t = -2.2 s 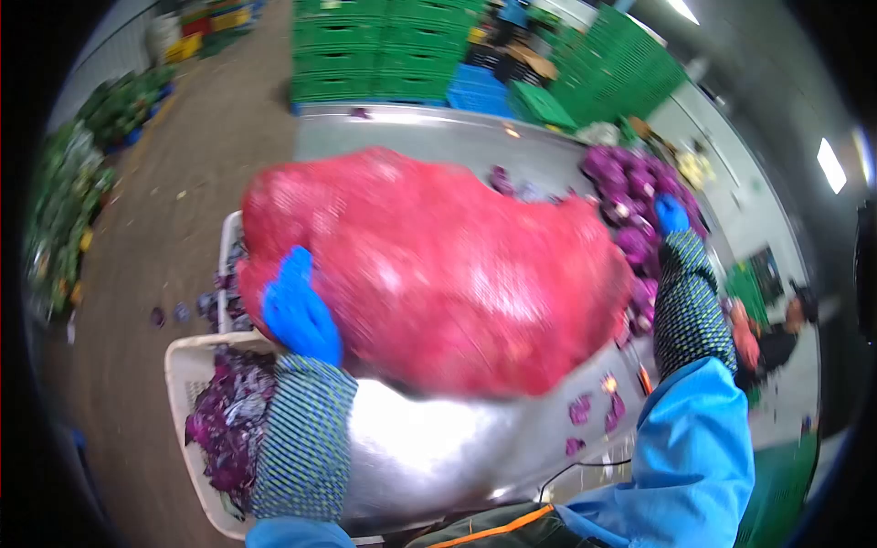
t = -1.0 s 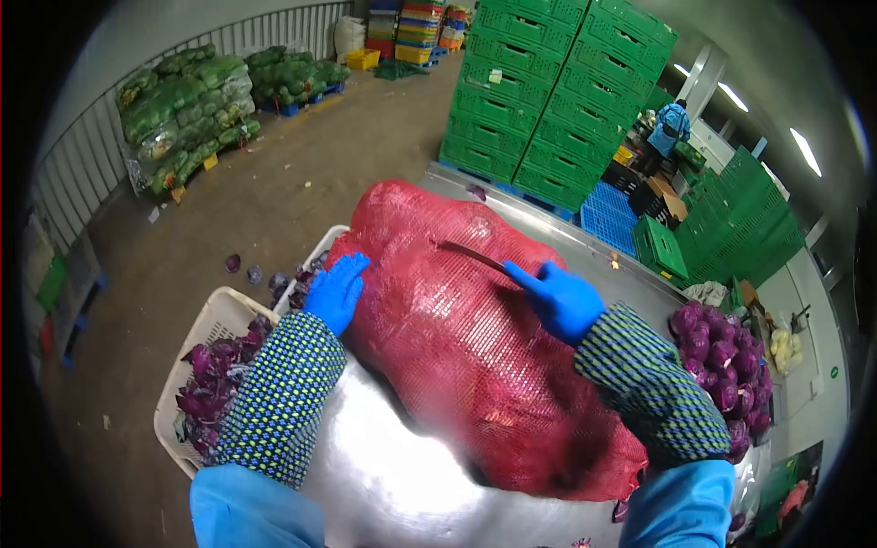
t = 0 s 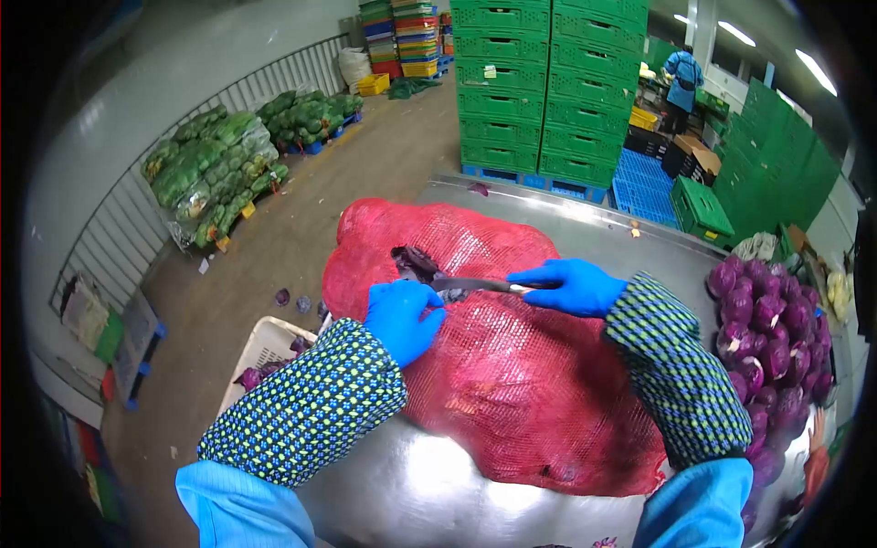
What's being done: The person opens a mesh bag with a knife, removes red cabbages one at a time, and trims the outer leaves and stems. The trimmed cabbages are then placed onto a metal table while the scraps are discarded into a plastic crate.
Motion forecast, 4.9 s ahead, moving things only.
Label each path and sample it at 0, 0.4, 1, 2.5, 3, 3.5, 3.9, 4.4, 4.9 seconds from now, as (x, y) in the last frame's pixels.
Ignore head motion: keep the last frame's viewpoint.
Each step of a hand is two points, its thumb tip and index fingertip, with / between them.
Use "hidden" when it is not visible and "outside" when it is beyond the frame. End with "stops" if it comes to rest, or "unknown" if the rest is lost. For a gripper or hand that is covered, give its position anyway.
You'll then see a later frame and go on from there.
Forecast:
red mesh bag: (500, 349) (513, 350) (516, 359) (486, 347) (432, 381) (462, 397) (470, 402) (510, 396) (517, 423)
knife with orange-red handle: (493, 286) (669, 330) (710, 424) (449, 496) (269, 431) (359, 505) (639, 503) (682, 447) (684, 406)
left hand: (440, 312)/(433, 307) (534, 375)/(512, 347) (554, 431)/(540, 403) (365, 402)/(358, 393) (356, 533)/(367, 528) (336, 541)/(346, 526) (552, 506)/(596, 491) (678, 397)/(683, 376) (697, 378)/(689, 367)
right hand: (533, 295)/(520, 274) (700, 357)/(688, 336) (725, 458)/(724, 425) (433, 537)/(448, 514) (268, 417)/(264, 424) (341, 547)/(360, 530) (660, 518)/(666, 506) (693, 460)/(698, 450) (689, 420)/(694, 415)

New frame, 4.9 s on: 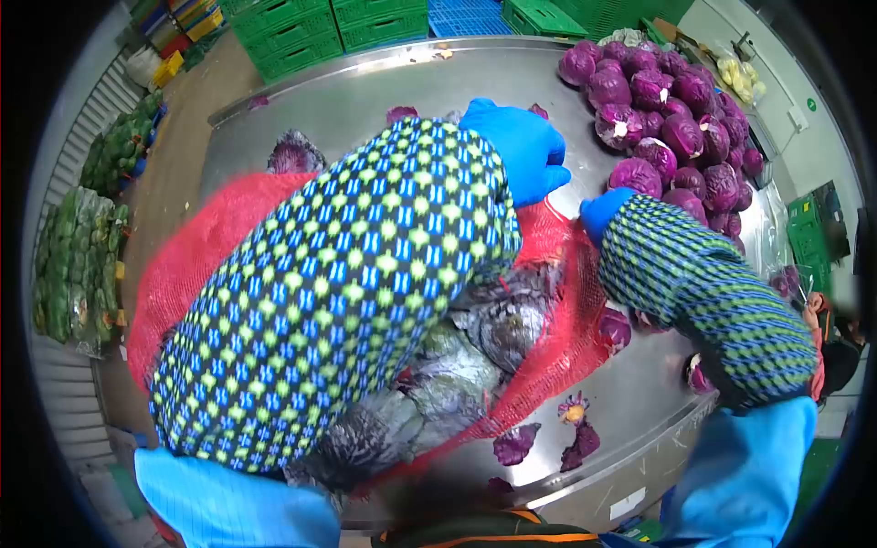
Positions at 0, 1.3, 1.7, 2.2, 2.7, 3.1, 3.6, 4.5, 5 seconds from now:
red mesh bag: (384, 322) (309, 312) stops
knife with orange-red handle: (573, 222) (586, 196) (394, 436) (409, 485) (380, 486) (395, 462) (411, 480) (319, 453) (294, 451)
red cabbage: (327, 469) (327, 469) (367, 444) (363, 486) (359, 452) (366, 450) (350, 500) (360, 464) (373, 482)
left hand: (557, 183)/(540, 170) (433, 437)/(374, 403) (324, 503)/(302, 482) (363, 536)/(318, 509) (367, 497)/(313, 455) (367, 494)/(316, 449) (330, 534)/(289, 500) (333, 506)/(299, 473) (353, 533)/(324, 494)
right hand: (592, 236)/(598, 226) (565, 238)/(578, 222) (392, 472)/(392, 447) (407, 521)/(414, 490) (400, 515)/(401, 490) (405, 477)/(414, 468) (405, 502)/(408, 486) (333, 473)/(339, 454) (329, 490)/(312, 464)

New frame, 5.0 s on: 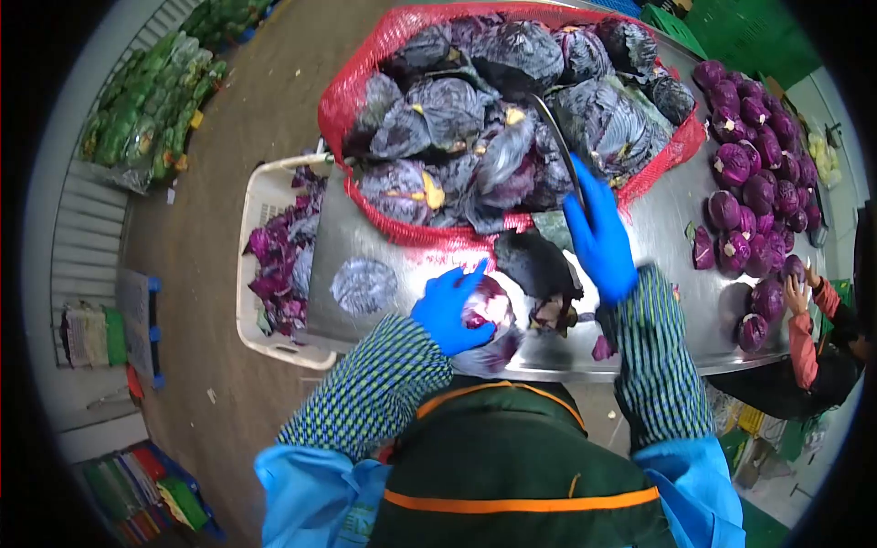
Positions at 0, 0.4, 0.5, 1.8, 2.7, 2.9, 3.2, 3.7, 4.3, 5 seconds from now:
knife with orange-red handle: (565, 153) (499, 296) (486, 297) (548, 305) (614, 253) (558, 286) (580, 292) (597, 262) (652, 285) (673, 283)
red cabbage: (485, 315) (482, 312) (484, 314) (516, 322) (528, 323) (539, 315) (540, 308) (546, 305) (503, 329) (537, 314)
left hand: (486, 339)/(480, 276) (499, 342)/(445, 285) (502, 345)/(453, 285) (523, 362)/(500, 289) (521, 354)/(514, 304) (526, 330)/(526, 290) (493, 271)/(475, 249) (547, 343)/(527, 277) (471, 316)/(488, 295) (520, 270)/(547, 258)
right hand: (562, 215)/(570, 174) (525, 334)/(517, 302) (517, 332)/(506, 303) (566, 339)/(563, 311) (581, 270)/(580, 263) (552, 327)/(569, 296) (559, 322)/(574, 292) (587, 295)/(591, 270) (638, 273)/(632, 276) (645, 302)/(645, 268)

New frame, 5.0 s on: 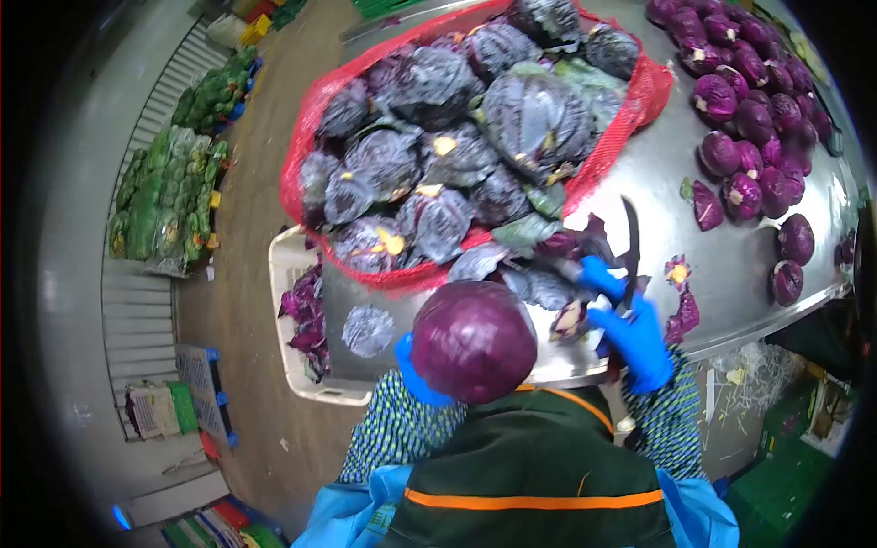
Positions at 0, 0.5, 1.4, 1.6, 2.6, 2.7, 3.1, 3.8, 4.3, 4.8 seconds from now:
knife with orange-red handle: (632, 274) (761, 334) (628, 129) (591, 277) (491, 326) (484, 331) (509, 322) (556, 323) (526, 318) (476, 266)
red cabbage: (473, 341) (781, 289) (814, 278) stops
large red cabbage: (534, 123) (534, 123) (537, 173) (526, 301) (463, 335) (463, 334) (460, 332) (490, 343) (474, 332) (484, 325)
left hand: (439, 306)/(475, 284) (438, 235)/(416, 202) (476, 176)/(511, 194) (493, 294)/(498, 267) (465, 346)/(423, 307) (465, 343)/(424, 304) (442, 329)/(428, 293) (489, 354)/(464, 311) (469, 336)/(430, 296) (502, 354)/(436, 306)
right hand: (595, 306)/(597, 264) (792, 315)/(786, 295) (573, 143)/(569, 125) (566, 279)/(567, 261) (504, 358)/(503, 334) (499, 355)/(506, 343) (512, 340)/(512, 323) (539, 327)/(542, 310) (525, 334)/(528, 307) (487, 282)/(487, 262)

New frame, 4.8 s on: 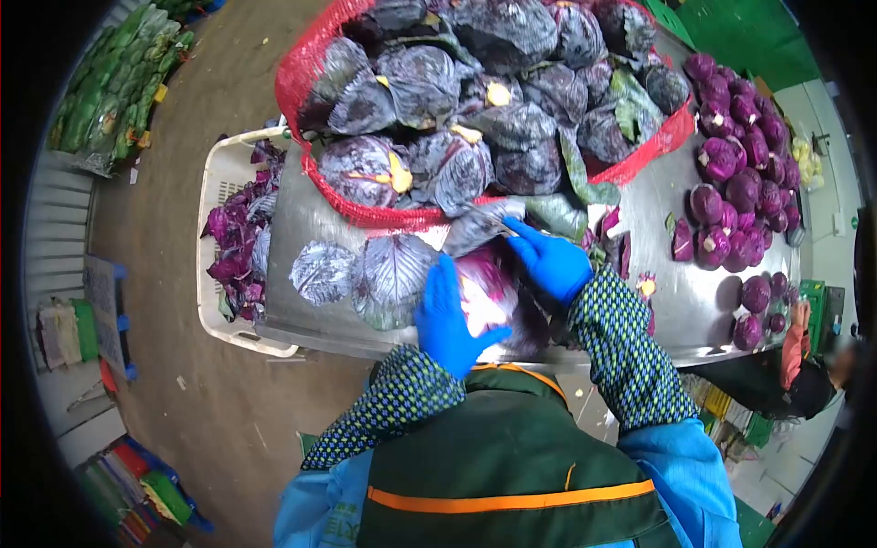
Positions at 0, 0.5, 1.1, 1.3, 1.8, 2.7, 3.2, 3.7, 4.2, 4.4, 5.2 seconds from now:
knife with orange-red handle: (496, 230) (586, 232) (513, 236) (505, 245) (537, 271) (487, 258) (495, 251) (525, 286) (525, 246) (549, 235) (543, 292)
large red cabbage: (477, 295) (477, 309) (478, 297) (476, 316) (482, 298) (448, 302) (449, 297) (474, 290) (471, 299) (473, 306) (493, 317)
left hand: (503, 331)/(445, 264) (491, 332)/(462, 275) (476, 321)/(453, 263) (472, 351)/(458, 284) (481, 344)/(478, 301) (446, 340)/(436, 308) (453, 345)/(447, 328) (483, 334)/(471, 257) (481, 342)/(448, 284) (459, 350)/(433, 311) (480, 341)/(466, 279)
right hand: (509, 252)/(505, 230) (568, 251)/(576, 217) (520, 265)/(515, 238) (500, 273)/(505, 261) (511, 308)/(523, 282) (468, 304)/(478, 277) (469, 299)/(484, 271) (527, 309)/(530, 276) (521, 261)/(523, 257) (542, 228)/(537, 231) (523, 284)/(517, 293)

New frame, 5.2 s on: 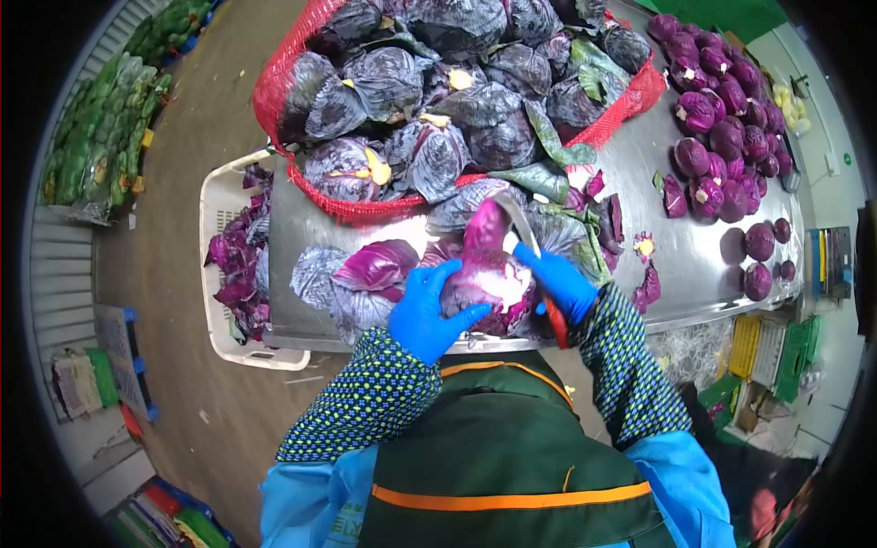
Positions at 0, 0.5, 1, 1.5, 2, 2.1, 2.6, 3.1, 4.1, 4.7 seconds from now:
knife with orange-red handle: (534, 260) (512, 255) (537, 241) (533, 258) (541, 212) (512, 229) (546, 261) (494, 241) (528, 178) (571, 221)
large red cabbage: (486, 290) (496, 286) (492, 288) (499, 291) (490, 280) (496, 284) (471, 269) (475, 275) (493, 289) (493, 235)
left hand: (478, 317)/(455, 256) (512, 320)/(477, 252) (490, 322)/(468, 260) (462, 277)/(458, 262) (497, 327)/(458, 255) (493, 328)/(468, 252) (491, 288)/(418, 264) (494, 310)/(443, 242) (499, 355)/(474, 252) (510, 303)/(470, 214)
right hand: (512, 254)/(509, 266) (538, 282)/(531, 256) (549, 235)/(550, 238) (525, 297)/(526, 279) (530, 248)/(541, 226) (514, 255)/(516, 242) (541, 290)/(539, 291) (532, 282)/(516, 248) (518, 217)/(524, 197) (549, 231)/(555, 215)

